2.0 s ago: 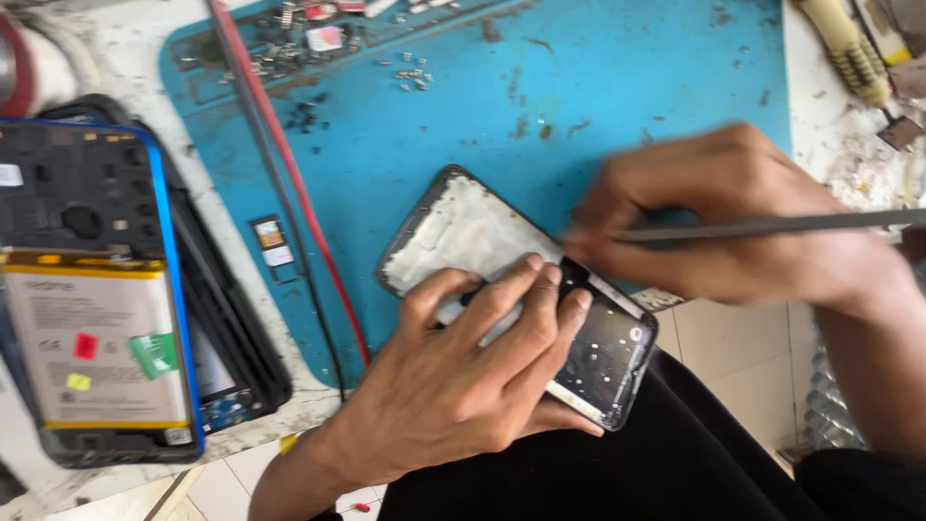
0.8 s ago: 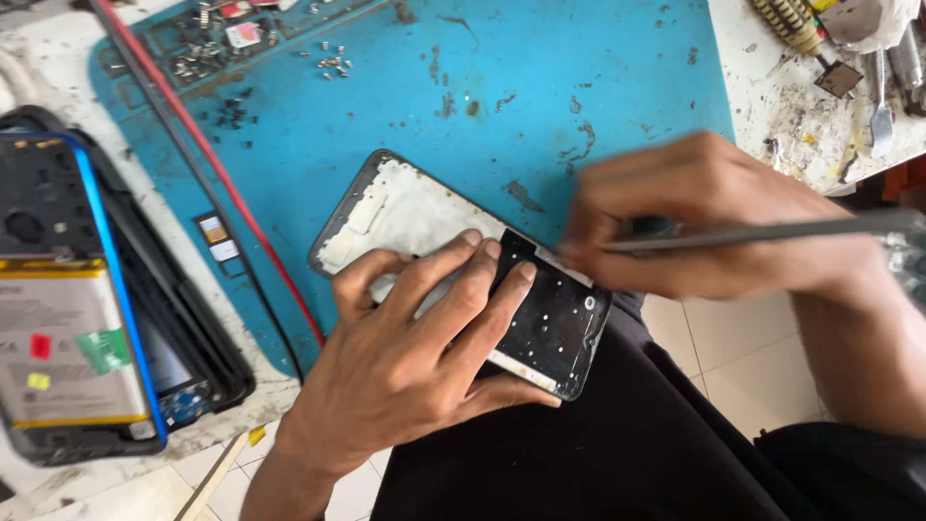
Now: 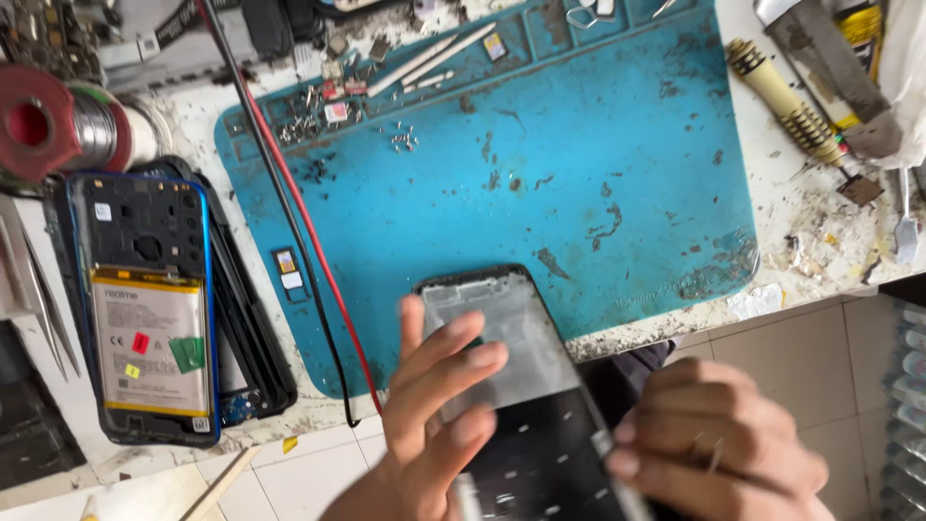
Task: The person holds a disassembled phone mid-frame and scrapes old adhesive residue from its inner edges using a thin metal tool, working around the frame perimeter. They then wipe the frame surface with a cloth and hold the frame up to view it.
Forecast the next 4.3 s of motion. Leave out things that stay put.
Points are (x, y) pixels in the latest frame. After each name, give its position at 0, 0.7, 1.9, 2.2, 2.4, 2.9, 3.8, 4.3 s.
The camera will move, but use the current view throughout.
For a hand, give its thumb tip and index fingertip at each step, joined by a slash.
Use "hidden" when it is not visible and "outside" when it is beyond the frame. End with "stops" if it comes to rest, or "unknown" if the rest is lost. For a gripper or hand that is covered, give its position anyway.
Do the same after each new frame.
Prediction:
black and silver phone mid-frame: (518, 405) (561, 467) (553, 464) (562, 489) (564, 489) (565, 470) (490, 443) (462, 468)
thin metal scraping tool: (712, 454) hidden (662, 438) (663, 433) (669, 435) (676, 433) (623, 445) hidden
left hand: outside/(472, 412) (470, 461)/(509, 457) (497, 490)/(540, 478) (527, 498)/(573, 498) (549, 511)/(589, 507) (582, 512)/(590, 494) (495, 497)/(476, 495) (488, 488)/(471, 493)
right hand: (613, 474)/(626, 445) (645, 394)/(657, 376) (594, 400)/(592, 383) (596, 387)/(603, 365) (597, 383)/(607, 370) (592, 369)/(603, 364) (611, 465)/(605, 457) (692, 355)/(711, 335)

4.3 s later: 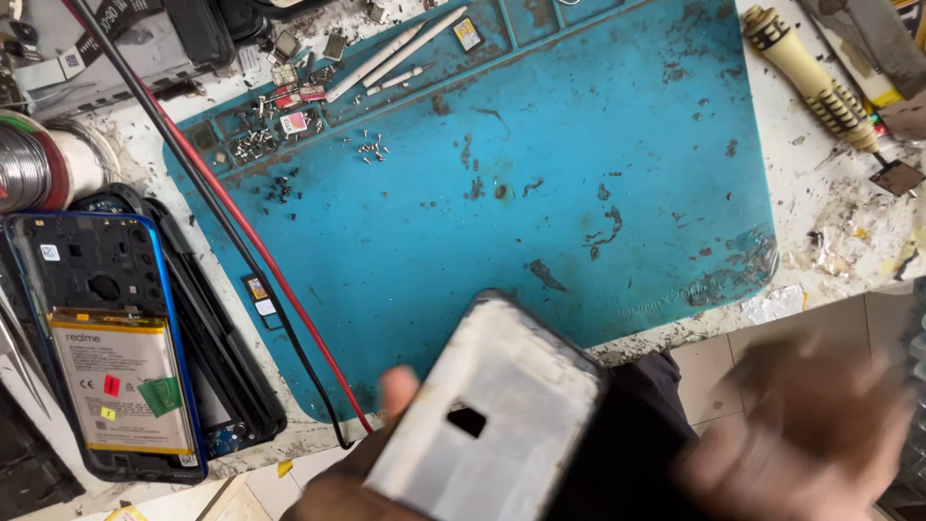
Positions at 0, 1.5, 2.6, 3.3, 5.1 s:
black and silver phone mid-frame: (463, 485) (557, 490) (512, 464) (478, 433) hidden
thin metal scraping tool: hidden (725, 428) (724, 412) (728, 408) hidden
left hand: (491, 506)/(474, 509) outside/(556, 511) (517, 511)/(513, 509) (431, 464)/(430, 485) unknown
right hand: (704, 344)/(724, 322) (592, 365)/(617, 352) (584, 347)/(614, 344) (588, 344)/(617, 342) unknown

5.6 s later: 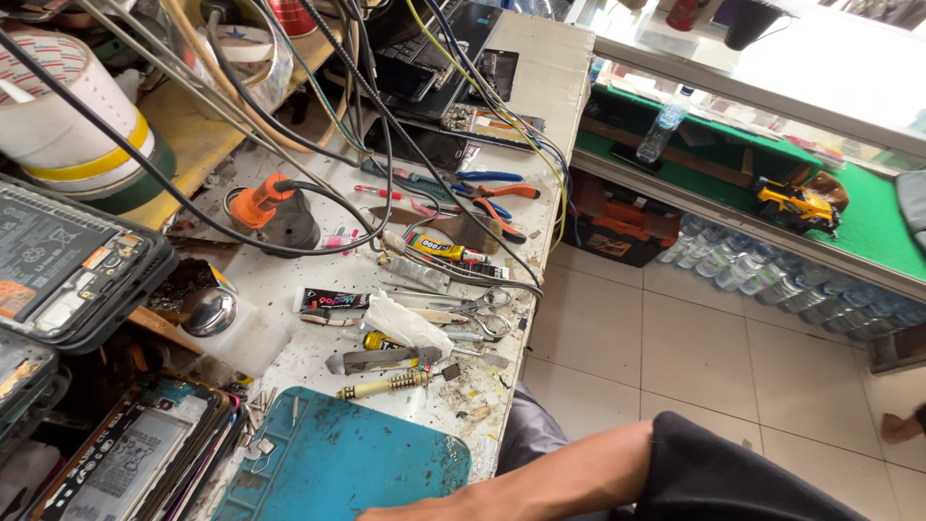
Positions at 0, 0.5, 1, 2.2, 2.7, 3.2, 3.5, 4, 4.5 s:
thin metal scraping tool: hidden outside (525, 519) outside outside outside outside outside (429, 500)

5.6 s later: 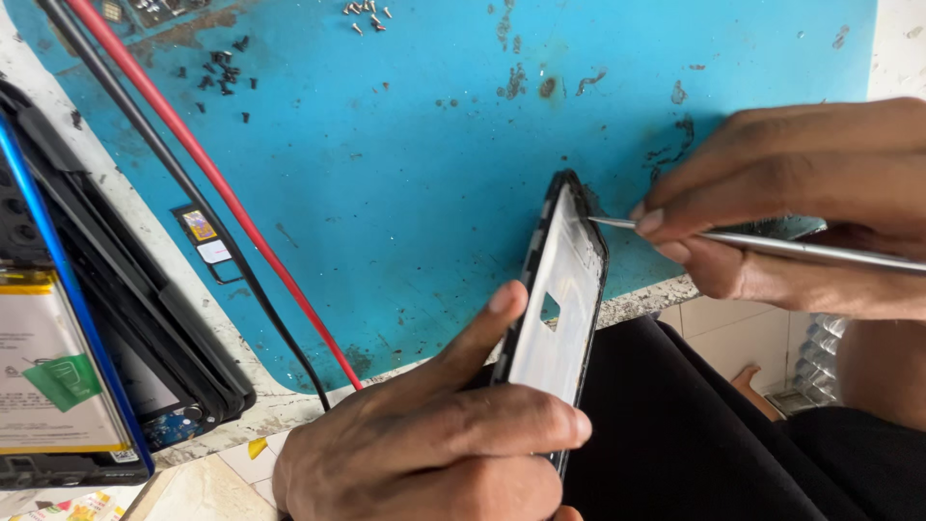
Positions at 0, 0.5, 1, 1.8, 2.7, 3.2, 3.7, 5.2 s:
black and silver phone mid-frame: (544, 362) (539, 383) (540, 398) (530, 409) (531, 412) (528, 420) (494, 381) (454, 400)
thin metal scraping tool: (796, 249) (807, 295) (793, 340) (796, 352) (785, 343) (784, 352) (773, 320) (781, 229)
left hand: (580, 493)/(535, 487) (566, 499)/(547, 484) (559, 495)/(568, 477) (514, 469)/(531, 456) (530, 476)/(551, 482) (516, 481)/(532, 481) (466, 464)/(433, 468) (513, 500)/(382, 338)
right hand: (680, 263)/(655, 222) (683, 295)/(667, 268) (665, 324)/(666, 298) (662, 339)/(678, 328) (654, 323)/(662, 295) (641, 321)/(656, 319) (647, 302)/(649, 273) (638, 271)/(635, 207)

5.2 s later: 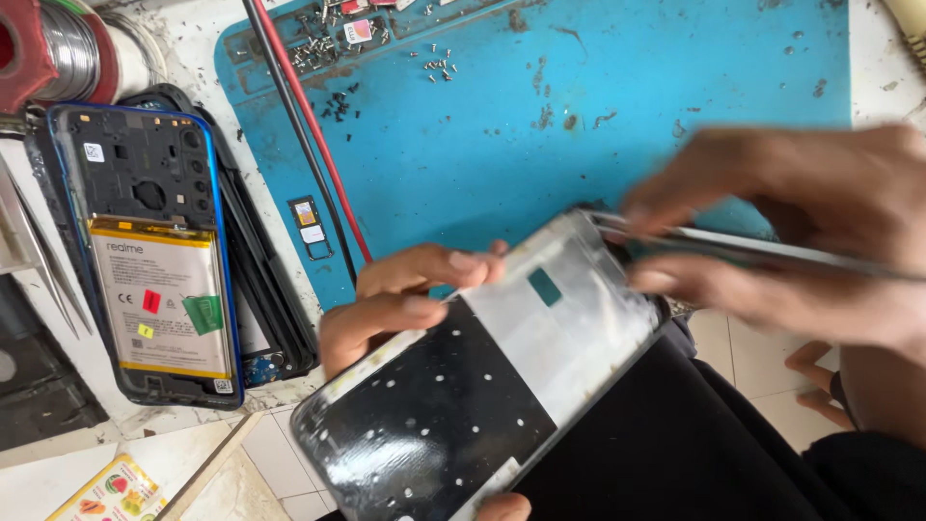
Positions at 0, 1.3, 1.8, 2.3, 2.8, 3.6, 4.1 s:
black and silver phone mid-frame: (485, 369) (435, 278) (435, 280) (446, 282) (439, 291) (461, 279) (486, 288)
thin metal scraping tool: (781, 250) (710, 390) (684, 369) (692, 357) (697, 368) (668, 341) (664, 330)
left hand: (527, 455)/(432, 315) (203, 368)/(397, 173) (225, 368)/(445, 183) (230, 357)/(470, 188) (228, 365)/(472, 211) (292, 342)/(507, 201) (328, 338)/(537, 211)
right hand: (654, 284)/(653, 229) (638, 351)/(658, 336) (620, 327)/(631, 313) (605, 322)/(629, 306) (605, 318)/(626, 314) (569, 274)/(589, 259) (577, 260)/(590, 252)

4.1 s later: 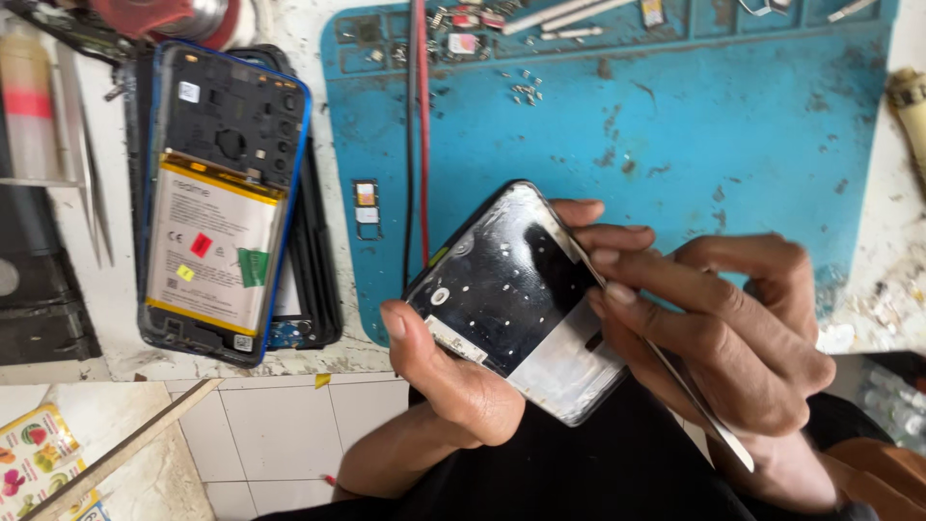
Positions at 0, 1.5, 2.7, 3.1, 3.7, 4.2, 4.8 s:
black and silver phone mid-frame: (518, 304) (437, 363) (392, 383) (424, 364) (383, 269) (365, 269) (373, 270)
thin metal scraping tool: (677, 373) (765, 488) (895, 173) stops
pink and white toothbrush: hidden hidden hidden (910, 379) (718, 345) (631, 347) (609, 422)
left hand: (369, 320)/(571, 243) (447, 306)/(512, 271) (309, 388)/(372, 323) outside/(423, 206) (61, 414)/(291, 158) (29, 407)/(306, 146) (5, 366)/(344, 149)
right hand: (598, 296)/(619, 291) (660, 392)/(693, 401) outside (790, 349)/(833, 328) (686, 334)/(681, 307) (655, 355)/(651, 338) (623, 397)/(613, 386)

